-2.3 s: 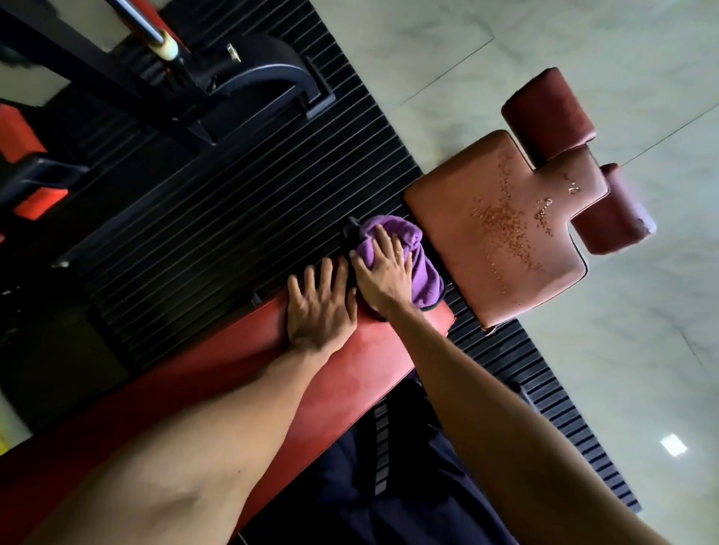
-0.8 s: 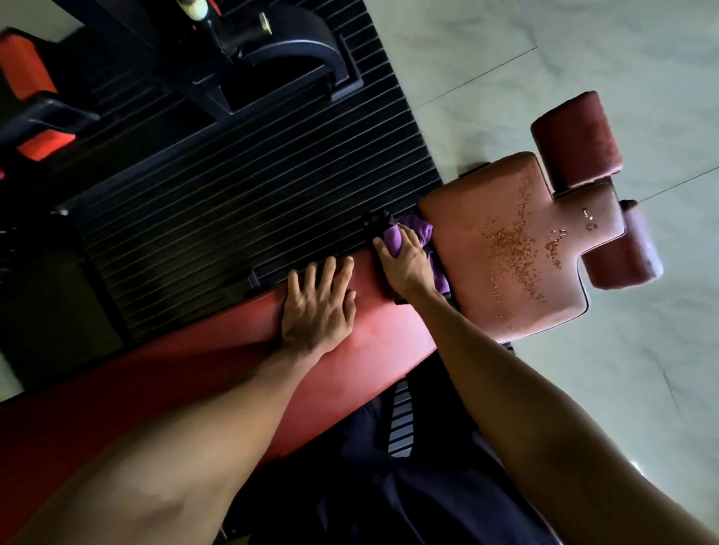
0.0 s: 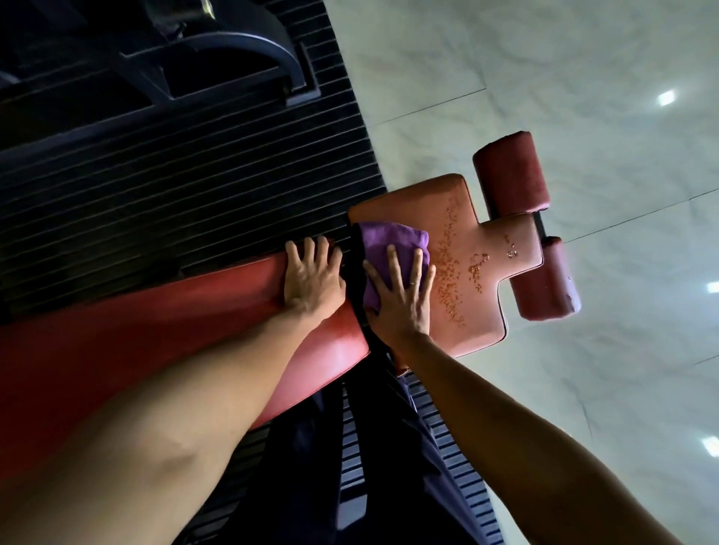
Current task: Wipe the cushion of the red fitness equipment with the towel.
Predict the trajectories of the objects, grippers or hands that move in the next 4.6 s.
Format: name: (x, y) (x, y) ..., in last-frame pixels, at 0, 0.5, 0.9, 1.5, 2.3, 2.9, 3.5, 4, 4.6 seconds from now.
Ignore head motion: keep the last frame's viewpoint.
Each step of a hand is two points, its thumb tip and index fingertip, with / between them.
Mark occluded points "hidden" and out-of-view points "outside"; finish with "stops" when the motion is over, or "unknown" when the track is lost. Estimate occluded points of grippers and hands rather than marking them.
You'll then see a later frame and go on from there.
purple and black towel: (389, 258) (410, 226) (375, 208) (391, 197) (414, 238) (465, 230) (486, 243) (523, 214) (535, 232)
left hand: (340, 278)/(331, 249) (343, 272)/(331, 247) (342, 270)/(334, 244) (339, 271)/(331, 248) (344, 275)/(337, 243) (420, 234)/(428, 194) (448, 224)/(451, 190) (446, 225)/(452, 190) (456, 245)/(470, 217)
right hand: (362, 308)/(368, 260) (397, 262)/(414, 221) (354, 253)/(355, 210) (363, 226)/(375, 191) (406, 275)/(422, 234) (447, 274)/(473, 233) (458, 282)/(497, 245) (496, 244)/(542, 220) (498, 250)/(548, 243)

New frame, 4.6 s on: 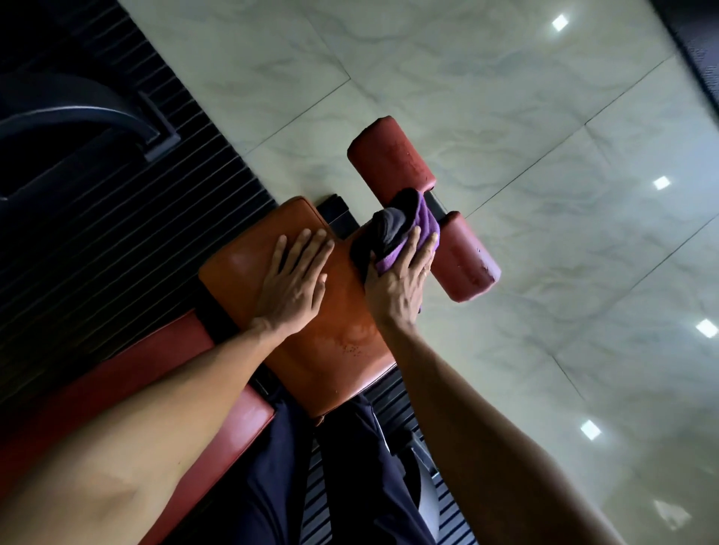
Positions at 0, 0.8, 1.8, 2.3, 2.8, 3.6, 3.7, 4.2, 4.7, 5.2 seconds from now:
purple and black towel: (399, 230) (395, 315) (354, 387) (333, 353) (324, 331) (298, 311) (301, 313) (376, 314) (502, 314) (507, 260)
left hand: (322, 273)/(324, 238) (320, 298)/(330, 266) (300, 322)/(316, 293) (279, 333)/(297, 303) (249, 337)/(270, 301) (240, 343)/(254, 296) (242, 348)/(255, 298) (324, 354)/(333, 315) (465, 333)/(462, 301) (468, 290)/(454, 273)
right hand: (369, 262)/(418, 237) (359, 343)/(408, 316) (304, 383)/(363, 396) (275, 372)/(325, 339) (278, 357)/(315, 320) (271, 351)/(289, 303) (283, 356)/(295, 311) (391, 353)/(387, 309) (490, 355)/(500, 305) (501, 290)/(501, 249)

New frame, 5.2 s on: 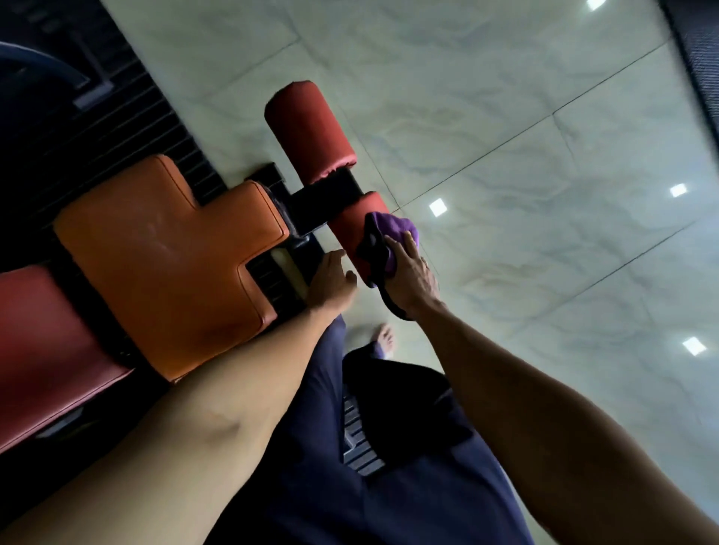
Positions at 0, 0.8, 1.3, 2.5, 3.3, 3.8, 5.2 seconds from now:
purple and black towel: (389, 247) (378, 220) (373, 238) (394, 241) (397, 245) (389, 226) (370, 189)
left hand: (348, 275)/(343, 256) (351, 247)/(351, 248) (345, 243)/(369, 238) (338, 251)/(363, 256) (341, 248)/(365, 251) (339, 249)/(360, 249) (329, 196)/(337, 205)
right hand: (377, 278)/(386, 235) (368, 238)/(368, 200) (376, 266)/(357, 241) (394, 261)/(396, 227) (398, 273)/(394, 239) (380, 236)/(390, 210) (383, 197)/(364, 171)

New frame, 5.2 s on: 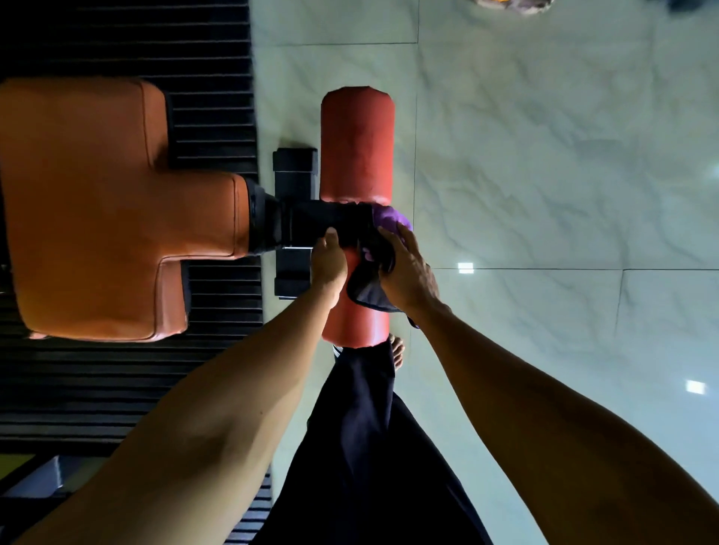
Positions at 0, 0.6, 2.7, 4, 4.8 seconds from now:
purple and black towel: (376, 249) (368, 145) (374, 134) (373, 156) outside
left hand: (330, 229)/(337, 239) (326, 148)/(346, 160) (318, 150)/(335, 172) (332, 141)/(344, 167) outside
right hand: (384, 266)/(382, 226) (348, 192)/(367, 150) (351, 162)/(361, 116) (379, 121)/(392, 106) outside

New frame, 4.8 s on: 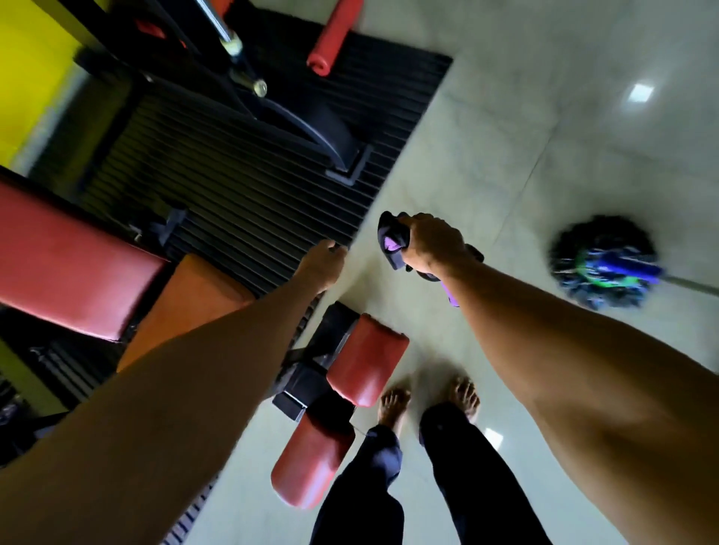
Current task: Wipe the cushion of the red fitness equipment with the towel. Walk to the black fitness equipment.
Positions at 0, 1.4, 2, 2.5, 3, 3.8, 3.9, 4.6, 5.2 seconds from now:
purple and black towel: (407, 247) outside outside outside outside outside outside outside outside
left hand: (345, 241)/(334, 240) outside outside outside outside outside outside outside outside
right hand: (407, 244)/(406, 221) outside outside outside outside outside outside outside outside

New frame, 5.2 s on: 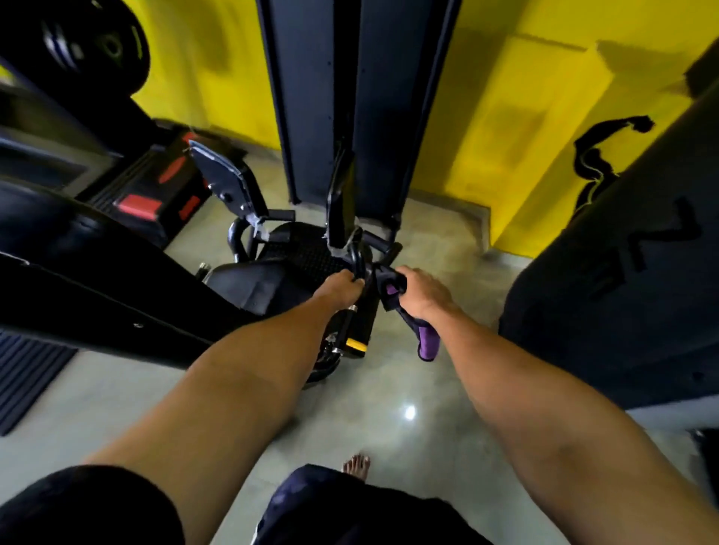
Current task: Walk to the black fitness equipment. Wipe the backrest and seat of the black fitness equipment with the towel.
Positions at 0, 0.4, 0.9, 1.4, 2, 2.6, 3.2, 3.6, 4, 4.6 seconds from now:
purple and black towel: (404, 309) (393, 262) (384, 217) (352, 171) (339, 163) (346, 168) (343, 169) (331, 202) (314, 178) (345, 185)
black machine knee pad: (340, 200) (340, 200) (340, 200) (338, 187) (338, 215) (330, 208) (328, 206) (320, 222) (321, 213) (326, 217)
left hand: (360, 281)/(350, 283) (356, 247)/(348, 256) (344, 220)/(337, 233) (333, 181)/(331, 189) (348, 191)/(338, 196) (336, 175)/(322, 174) (336, 171)/(322, 170) (338, 175)/(322, 177) (338, 177)/(322, 180) (343, 181)/(326, 186)
right hand: (402, 292)/(393, 269) (395, 249)/(376, 232) (385, 209)/(369, 196) (350, 184)/(349, 166) (340, 174)/(326, 164) (349, 172)/(333, 168) (348, 172)/(336, 168) (328, 190)/(323, 209) (320, 175)/(311, 182) (352, 183)/(338, 188)

